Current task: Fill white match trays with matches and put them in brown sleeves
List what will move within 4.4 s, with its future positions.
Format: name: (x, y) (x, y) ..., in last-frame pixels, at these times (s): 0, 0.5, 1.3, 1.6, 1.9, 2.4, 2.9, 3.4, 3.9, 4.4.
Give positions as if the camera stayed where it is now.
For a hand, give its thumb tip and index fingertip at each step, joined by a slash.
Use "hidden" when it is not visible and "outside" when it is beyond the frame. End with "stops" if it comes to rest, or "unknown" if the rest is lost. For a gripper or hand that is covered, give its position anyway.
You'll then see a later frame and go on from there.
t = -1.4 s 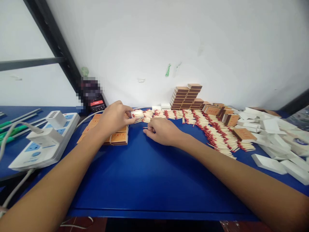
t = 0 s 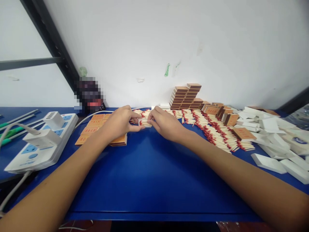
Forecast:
white match tray: (144, 122) (137, 115) (141, 121) (141, 122) (141, 123) stops
few red-tipped matches: hidden hidden hidden hidden (157, 126) (156, 125) (155, 126) (155, 127) (155, 127) (154, 114)
left hand: (142, 128)/(139, 122) (135, 119)/(131, 116) (138, 126)/(134, 122) (139, 128)/(135, 123) (139, 128)/(136, 123) (140, 128)/(136, 123) (139, 128)/(135, 123) (139, 128)/(134, 125) (139, 128)/(133, 127) (141, 129)/(136, 126)
right hand: (150, 120)/(149, 121) (150, 123)/(150, 124) (155, 119)/(156, 120) (158, 119)/(159, 121) (162, 124)/(164, 127) (160, 127)/(161, 128) (159, 126)/(158, 126) (158, 126)/(159, 127) (162, 123)/(158, 123) (157, 120)/(157, 121)

